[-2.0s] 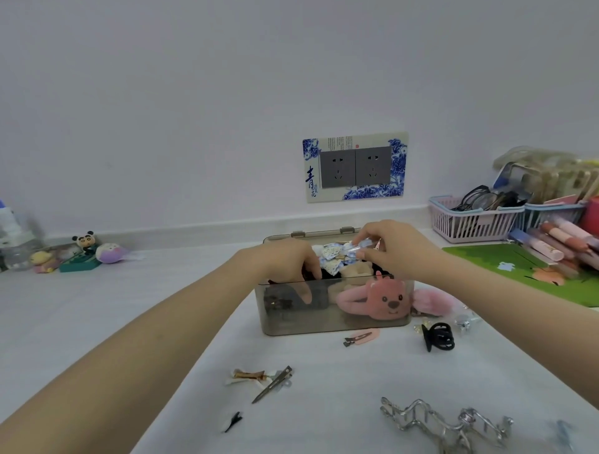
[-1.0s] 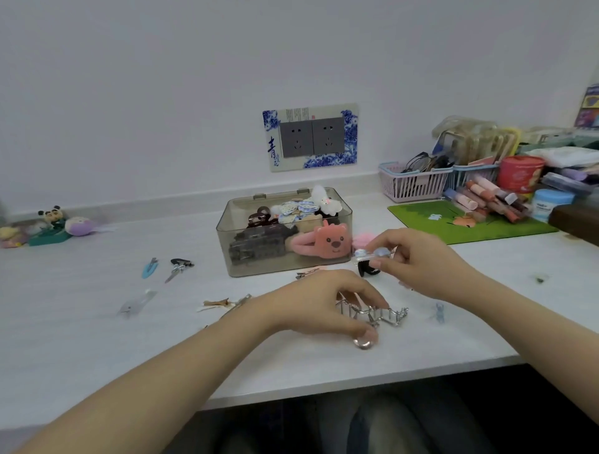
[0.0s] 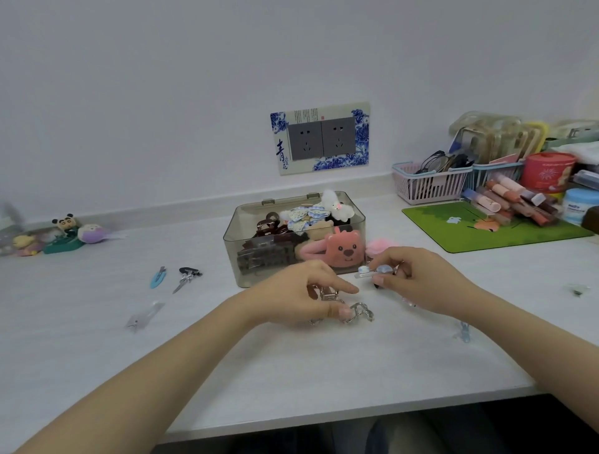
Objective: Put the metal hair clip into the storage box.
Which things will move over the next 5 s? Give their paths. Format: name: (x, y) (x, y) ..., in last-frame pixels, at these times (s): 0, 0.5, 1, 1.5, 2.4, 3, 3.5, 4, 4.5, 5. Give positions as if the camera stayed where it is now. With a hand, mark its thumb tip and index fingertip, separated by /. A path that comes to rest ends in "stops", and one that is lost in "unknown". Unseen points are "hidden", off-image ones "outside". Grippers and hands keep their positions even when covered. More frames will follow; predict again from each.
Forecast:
large silver metal claw clip: (339, 306) (267, 217) (271, 243) (268, 254) stops
small white and blue hair clip: (373, 271) (344, 212) (324, 196) (318, 199) (300, 209) hidden hidden hidden hidden hidden
gold hair clip with white bow: (224, 317) (224, 317) (224, 317) (224, 317) (224, 317) (224, 317) (237, 315) (226, 315) (215, 314) (237, 300)
long silver alligator clip: (247, 319) (247, 319) (247, 319) (247, 319) (247, 319) (247, 319) (252, 310) (244, 312) (243, 313) (263, 301)
pale pink star hair clip: (143, 317) (143, 317) (143, 317) (143, 317) (143, 317) (143, 317) (143, 317) (143, 317) (166, 327) (192, 338)
left hand: (349, 308)/(359, 290) (288, 202)/(296, 189) (282, 226)/(292, 224) (275, 236)/(284, 236) (281, 211)/(280, 219) (253, 242)/(270, 244) (235, 320)/(239, 313) (227, 323)/(217, 302) (174, 305)/(189, 298) (226, 345)/(224, 329)
right hand: (372, 276)/(368, 272) (341, 214)/(335, 209) (319, 198)/(317, 193) (313, 199)/(311, 194) (295, 212)/(291, 208) (282, 231)/(274, 233) (240, 316)/(239, 299) (219, 318)/(216, 310) (221, 308)/(225, 303) (243, 296)/(246, 295)

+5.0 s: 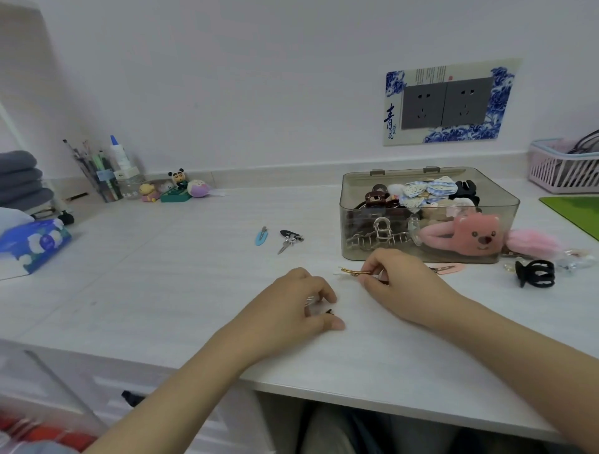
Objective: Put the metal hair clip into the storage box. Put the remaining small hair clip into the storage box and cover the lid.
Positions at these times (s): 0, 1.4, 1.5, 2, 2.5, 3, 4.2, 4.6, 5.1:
gold hair clip with white bow: (354, 272) (416, 254) stops
pale pink star hair clip: (312, 302) (356, 230) stops
black claw clip: (534, 273) (534, 273) (534, 273) (534, 273) (520, 275) (503, 269) (422, 176) (409, 203) hidden
pink plush hair clip: (533, 243) (533, 243) (533, 243) (533, 243) (533, 243) (553, 242) (478, 157) (444, 180) (419, 183)
left hand: (346, 316)/(341, 300) (396, 196)/(404, 190) (402, 189)/(409, 187) (491, 244)/(499, 245) (552, 287)/(531, 265) (527, 277)/(513, 260) (437, 184)/(424, 172) (417, 211)/(415, 201) (408, 175)/(413, 169)
right hand: (359, 269)/(360, 269) (419, 197)/(417, 192) (433, 189)/(429, 184) (552, 248)/(536, 240) (557, 254)/(536, 234) (523, 259)/(529, 238) (452, 178)/(459, 156) (426, 195)/(423, 178) (415, 177)/(407, 160)

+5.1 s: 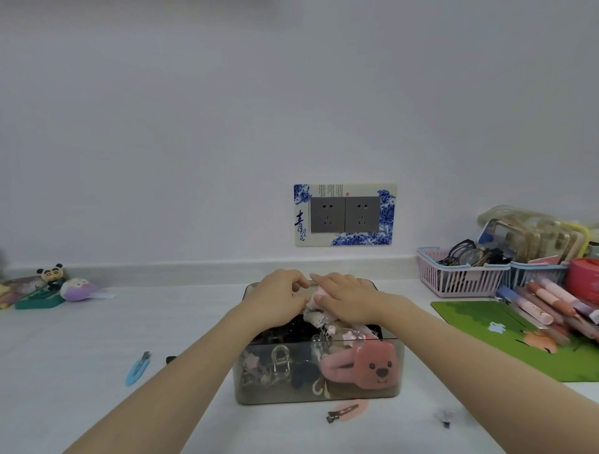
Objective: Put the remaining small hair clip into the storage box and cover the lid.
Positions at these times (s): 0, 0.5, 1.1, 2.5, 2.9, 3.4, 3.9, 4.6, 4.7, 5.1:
pink plush hair clip: (320, 299) (329, 307) (311, 330) stops
flat peach hair clip: (347, 411) (347, 411) (347, 411) (435, 387) (444, 391) (450, 389) (450, 384) (310, 276) (303, 278) (294, 289)
clear silver hair clip: (476, 412) (476, 412) (476, 412) (476, 412) (478, 409) (478, 367) (479, 364) (341, 301) (342, 299) (340, 292)
left hand: (307, 293)/(313, 285) (317, 302)/(326, 286) (320, 296)/(330, 298) (429, 395)/(434, 401) (455, 409)/(437, 396) (455, 393)/(442, 393) (454, 392)/(441, 393) (314, 287)/(304, 290) (306, 294)/(295, 291) (302, 299)/(285, 304)
right hand: (315, 293)/(310, 271) (333, 290)/(323, 279) (343, 294)/(336, 289) (501, 396)/(487, 387) (472, 418)/(473, 397) (472, 372)/(476, 363) (479, 370)/(488, 373) (342, 301)/(343, 294) (339, 304)/(336, 301) (328, 297)/(328, 291)

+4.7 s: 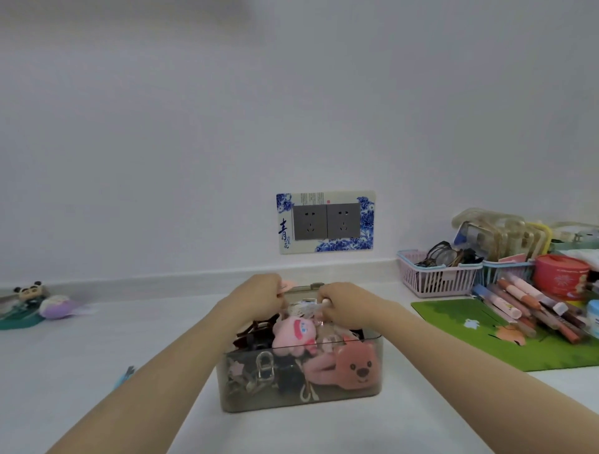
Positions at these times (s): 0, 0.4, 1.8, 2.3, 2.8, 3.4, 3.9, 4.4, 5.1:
flat peach hair clip: (286, 285) (277, 295) hidden hidden hidden hidden hidden hidden hidden
small green and white hair clip: hidden hidden hidden hidden outside hidden hidden (288, 421) (288, 424)
bright blue hair clip: (124, 377) (124, 377) (124, 377) (124, 377) (124, 377) (124, 377) hidden hidden (162, 397)
black oval hair clip: (163, 376) (163, 376) (163, 376) (163, 376) (163, 376) (163, 376) (163, 376) (167, 388) (164, 365)
left hand: (289, 300)/(278, 297) (285, 305)/(269, 310) (363, 320)/(377, 314) (527, 450)/(533, 437) (504, 445)/(514, 435) (241, 362)/(246, 355) (185, 375)/(168, 349) (176, 385)/(183, 384) (166, 380)/(173, 367)
right hand: (321, 308)/(319, 305) (310, 302)/(310, 296) (403, 329)/(382, 312) outside/(576, 405) (585, 443)/(559, 425) (329, 365)/(301, 367) (276, 408)/(254, 408) (277, 420)/(255, 423) (277, 424)/(253, 426)

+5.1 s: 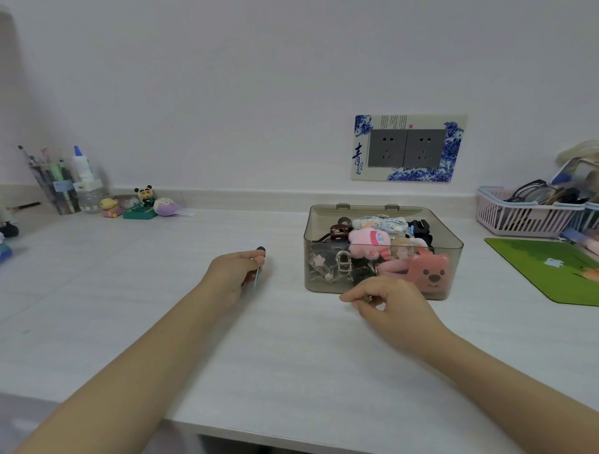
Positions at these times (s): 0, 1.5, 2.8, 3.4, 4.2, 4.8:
translucent gray storage box: (382, 253) (382, 253) (382, 253) (377, 265) stops
translucent box lid: hidden hidden hidden hidden (370, 173) (377, 195)
large silver metal claw clip: (343, 264) (343, 264) (343, 264) (341, 274) stops
gold hair clip with white bow: (380, 287) (380, 287) (380, 287) (376, 305) stops
pale pink star hair clip: (318, 261) (318, 261) (318, 261) (314, 271) stops
pink plush hair clip: (370, 243) (370, 243) (370, 243) (369, 256) stops
silver scissor-shaped hair clip: (253, 272) (253, 272) (253, 272) (376, 251) stops
left hand: (263, 261)/(266, 254) (389, 224)/(397, 222) (328, 189)/(328, 200) (327, 199)/(324, 211) (316, 182)/(316, 182) (285, 180)/(308, 199)
right hand: (357, 301)/(338, 298) (403, 218)/(389, 213) (422, 194)/(419, 186) (417, 202)/(409, 214) (430, 188)/(421, 190) (469, 178)/(438, 204)

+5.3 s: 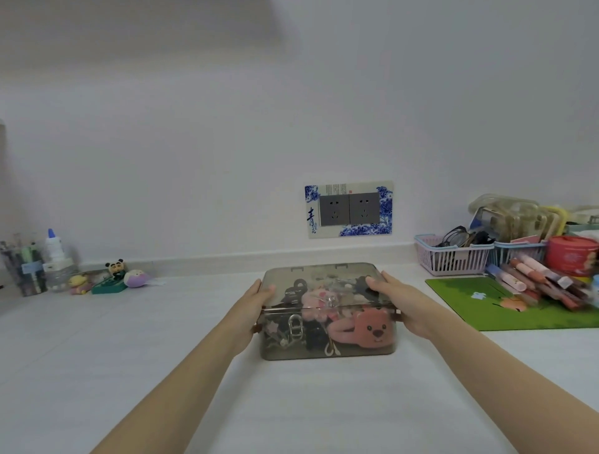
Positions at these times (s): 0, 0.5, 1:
translucent gray storage box: (328, 320) (327, 299) (328, 276)
translucent box lid: (326, 286) (325, 270) (325, 252)
large silver metal claw clip: (296, 328) (300, 305) (305, 278)
gold hair clip with white bow: (331, 347) (331, 322) (331, 298)
pale pink star hair clip: (272, 328) (280, 305) hidden
pink plush hair clip: (319, 304) (320, 285) (323, 263)
silver scissor-shaped hair clip: (328, 300) (326, 282) (329, 265)
left hand: (274, 287)/(271, 281) (282, 268)/(276, 267) (292, 251)/(281, 249)
right hand: (365, 280)/(375, 271) (359, 260)/(365, 261) (354, 246)/(353, 242)

